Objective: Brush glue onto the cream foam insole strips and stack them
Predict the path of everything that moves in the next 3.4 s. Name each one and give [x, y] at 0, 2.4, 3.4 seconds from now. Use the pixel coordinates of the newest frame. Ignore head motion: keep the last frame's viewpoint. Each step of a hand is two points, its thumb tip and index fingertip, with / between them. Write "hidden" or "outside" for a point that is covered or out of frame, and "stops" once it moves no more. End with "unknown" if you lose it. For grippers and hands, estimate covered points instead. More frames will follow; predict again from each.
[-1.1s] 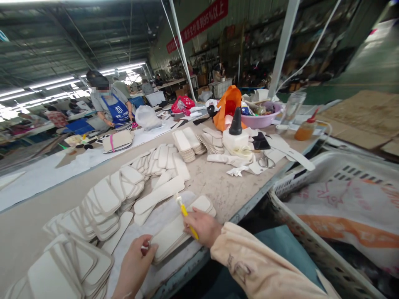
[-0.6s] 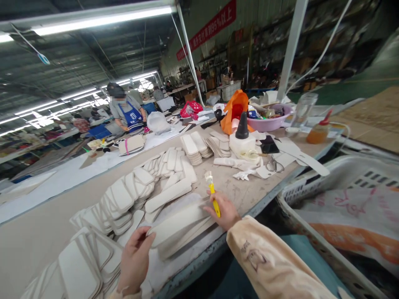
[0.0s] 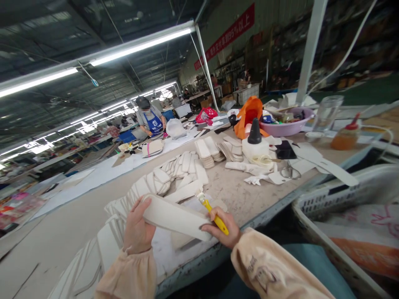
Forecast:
yellow-handled glue brush: [213, 214] [208, 228] [212, 223]
cream foam strip with beige backing: [177, 218] [170, 255] [171, 246]
left hand: [151, 199]/[149, 196] [118, 250]/[128, 241] [122, 251]/[128, 236]
right hand: [204, 229]/[214, 221] [201, 239]/[213, 233] [203, 234]/[214, 229]

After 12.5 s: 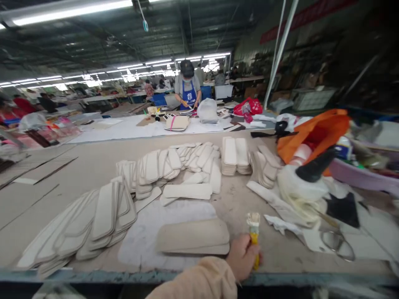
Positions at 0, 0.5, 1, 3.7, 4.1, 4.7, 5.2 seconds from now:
yellow-handled glue brush: [254, 238] [256, 276] outside hidden [276, 261] [167, 236] [197, 234]
left hand: [257, 246]/[257, 250] [272, 288]/[272, 282] outside [161, 252]/[163, 225] [159, 253]/[160, 224] [157, 255]/[155, 221] [157, 252]/[156, 221]

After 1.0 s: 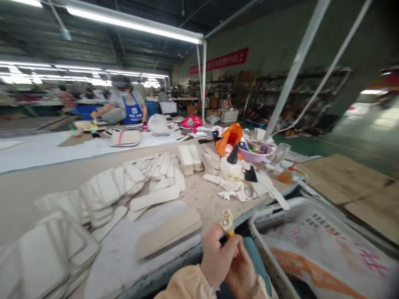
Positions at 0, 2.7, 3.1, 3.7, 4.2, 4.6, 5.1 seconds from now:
yellow-handled glue brush: [231, 233] hidden [228, 206] [155, 230] [180, 218] [204, 208] [161, 233]
left hand: [238, 237]/[236, 236] [149, 255]/[145, 230] [147, 256]/[142, 230] [145, 259]/[137, 230] stops

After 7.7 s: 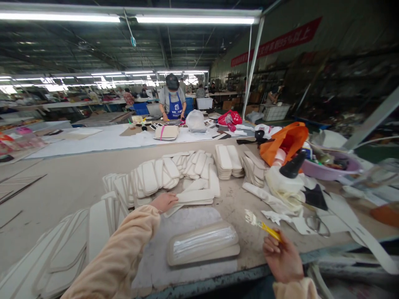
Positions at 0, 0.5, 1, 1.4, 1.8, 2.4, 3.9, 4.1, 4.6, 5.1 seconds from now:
yellow-handled glue brush: [266, 228] [268, 226] [259, 237] [250, 229] [251, 237] [235, 220] [237, 220] [213, 235] [243, 227] [243, 221]
cream foam insole strip: [193, 196] [202, 237] [221, 279] [196, 293] [211, 270] [202, 239] stops
left hand: [177, 199]/[178, 201] [179, 242]/[182, 247] [189, 277]/[193, 282] [182, 277]/[181, 270] [184, 269]/[183, 261] [173, 247]/[171, 231] [177, 246]/[175, 240] [179, 246]/[176, 238] [176, 246]/[176, 238] [174, 246]/[178, 232]
right hand: [280, 233]/[277, 232] [277, 236]/[272, 234] [255, 250]/[264, 245] [242, 240]/[251, 239] [243, 248]/[256, 247] [225, 228]/[232, 225] [229, 230]/[228, 227] [212, 251]/[212, 248] [232, 234]/[237, 233] [230, 230]/[238, 228]

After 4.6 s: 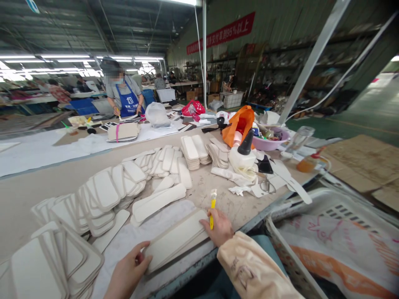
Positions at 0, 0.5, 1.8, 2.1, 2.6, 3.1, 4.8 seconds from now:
yellow-handled glue brush: [213, 209] [209, 205] [209, 209] [213, 207] [221, 208] [221, 214] hidden
cream foam insole strip: [176, 238] [172, 239] [198, 293] [207, 284] [214, 268] [216, 288] hidden
beige backing board: [180, 247] [175, 247] outside [208, 294] [217, 274] [218, 294] hidden
left hand: [149, 254]/[149, 246] [146, 257]/[149, 239] outside/[203, 298] outside unknown
right hand: [204, 219]/[208, 217] [200, 218]/[206, 213] [195, 221]/[207, 213] [202, 218]/[212, 211] [208, 217]/[218, 213] [210, 223]/[219, 219] unknown

